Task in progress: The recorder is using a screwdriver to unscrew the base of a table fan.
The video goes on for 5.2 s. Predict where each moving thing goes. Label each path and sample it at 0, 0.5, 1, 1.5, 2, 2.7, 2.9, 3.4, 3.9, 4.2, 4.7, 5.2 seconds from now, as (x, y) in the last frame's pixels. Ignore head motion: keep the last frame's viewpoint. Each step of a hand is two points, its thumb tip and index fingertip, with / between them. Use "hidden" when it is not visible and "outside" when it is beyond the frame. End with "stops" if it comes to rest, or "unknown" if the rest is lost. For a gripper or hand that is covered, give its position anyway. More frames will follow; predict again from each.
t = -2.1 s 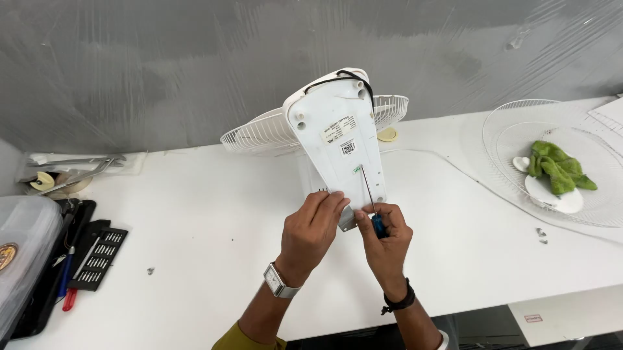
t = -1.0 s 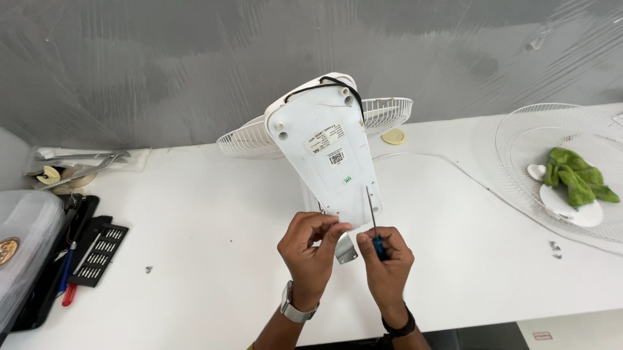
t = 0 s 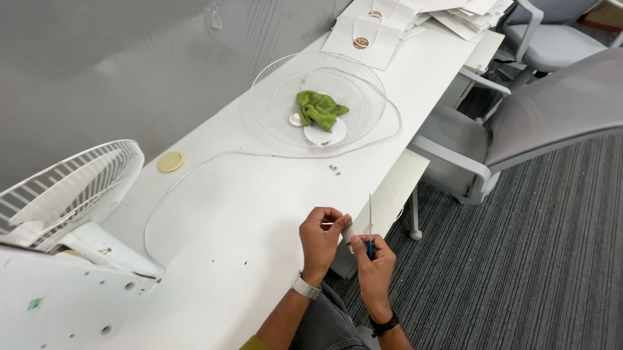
white table fan: (63, 262) (63, 262) (63, 262) (63, 262) (63, 262) (63, 262) (63, 262) (82, 220) (95, 217) (90, 228) (77, 226) (84, 224)
blue-handled screwdriver: (370, 236) (378, 229) (374, 232) (349, 231) (366, 214) (365, 200) (358, 198) (263, 263) (194, 287) (159, 310) (140, 325) (118, 331)
small metal bracket: (349, 235) (363, 215) (357, 216) (310, 236) (320, 233) (310, 222) stops
left hand: (349, 215)/(342, 217) (338, 173)/(334, 173) (332, 175)/(326, 172) (278, 276)/(280, 273) (213, 342)/(217, 343) (217, 340)/(223, 343) (149, 341)/(166, 330) outside (34, 307)/(35, 233) (27, 304)/(44, 245) (4, 308)/(20, 248) (14, 301)/(33, 244)
right hand: (354, 237)/(354, 242) (365, 230)/(362, 236) (361, 231)/(358, 236) (341, 237)/(339, 241) (358, 218)/(358, 220) (357, 202)/(359, 199) (359, 202)/(360, 206) (270, 267)/(274, 260) (198, 293)/(204, 280) (160, 315)/(167, 302) (142, 330)/(149, 325) (122, 339)/(125, 331)

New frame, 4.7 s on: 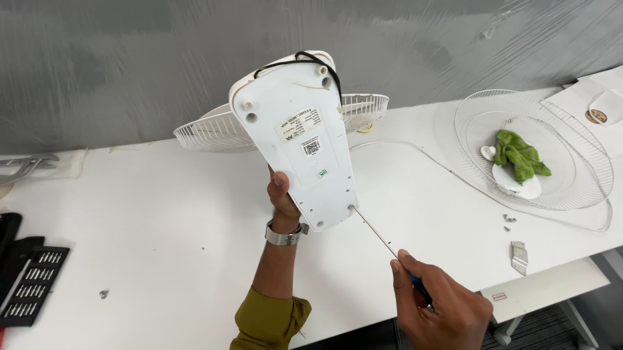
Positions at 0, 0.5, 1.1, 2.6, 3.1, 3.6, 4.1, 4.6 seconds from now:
white table fan: (300, 144) (303, 146) (298, 150) (308, 150) (313, 147) (302, 150) stops
blue-handled screwdriver: (396, 256) (381, 249) (386, 248) (382, 236) (392, 236) (383, 231) (387, 237) (386, 236)
left hand: (277, 176)/(284, 139) (281, 175)/(290, 141) (268, 179)/(291, 152) (295, 193)/(359, 188) (297, 185)/(361, 186) (290, 194)/(355, 185) (292, 188)/(352, 182) (293, 191)/(353, 187)
right hand: (396, 260)/(404, 261) (382, 258)/(387, 253) (382, 255)/(387, 249) (416, 262)/(397, 231) (397, 234)/(389, 232) (391, 250)/(390, 244) (387, 242)/(379, 218) (384, 247)/(386, 251)

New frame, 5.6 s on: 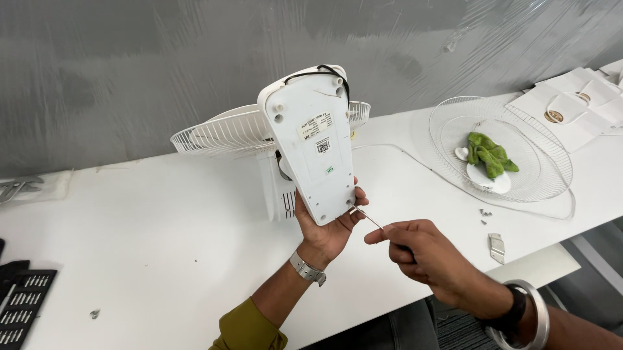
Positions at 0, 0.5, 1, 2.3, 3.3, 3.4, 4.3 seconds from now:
right hand: (388, 226)/(370, 245) (390, 242)/(387, 225) (397, 228)/(376, 237) (388, 235)/(386, 226) (393, 241)/(391, 227) (391, 243)/(390, 225) (411, 243)/(370, 225)

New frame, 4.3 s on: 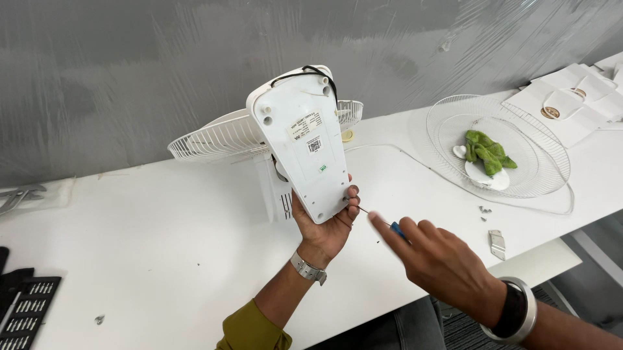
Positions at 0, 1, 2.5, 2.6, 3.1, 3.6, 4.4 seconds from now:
blue-handled screwdriver: (387, 224) (390, 225) (385, 224) (385, 224) (387, 228) (383, 227) (385, 250)
right hand: (409, 240)/(367, 224) (386, 239)/(384, 209) (385, 242)/(396, 205) (394, 239)/(399, 219) (385, 241)/(398, 207) (405, 244)/(385, 219) (390, 253)/(397, 242)

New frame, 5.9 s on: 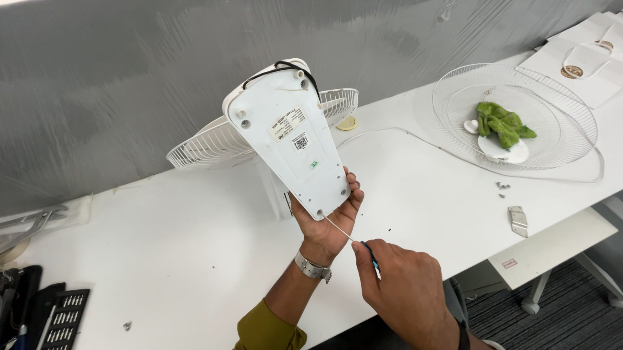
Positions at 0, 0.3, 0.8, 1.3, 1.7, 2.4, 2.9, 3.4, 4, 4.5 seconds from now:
blue-handled screwdriver: (359, 244) (353, 240) (343, 225) (348, 234) (353, 238) (365, 240) (356, 239) (355, 236) (362, 240) (358, 243)
right hand: (355, 249)/(367, 259) (351, 250)/(373, 262) (352, 248)/(348, 224) (364, 254)/(358, 241) (360, 255)/(356, 245) (370, 247)/(359, 235) (356, 257)/(349, 244) (357, 239)/(366, 254) (359, 247)/(350, 221) (377, 267)/(351, 246)

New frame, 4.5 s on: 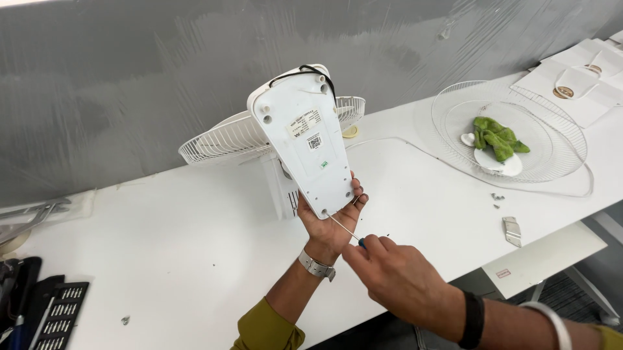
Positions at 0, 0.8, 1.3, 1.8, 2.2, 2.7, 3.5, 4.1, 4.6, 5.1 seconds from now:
blue-handled screwdriver: (359, 241) (356, 236) (356, 239) (360, 233) (357, 241) (371, 225) (344, 235) (353, 237) (351, 239) (355, 234)
right hand: (377, 265)/(353, 244) (379, 233)/(382, 232) (375, 254)/(364, 241) (362, 241)/(378, 242) (386, 247)/(383, 237) (392, 244)/(375, 224) (356, 257)/(350, 243) (367, 263)/(387, 252) (373, 259)/(376, 250) (382, 267)/(392, 250)

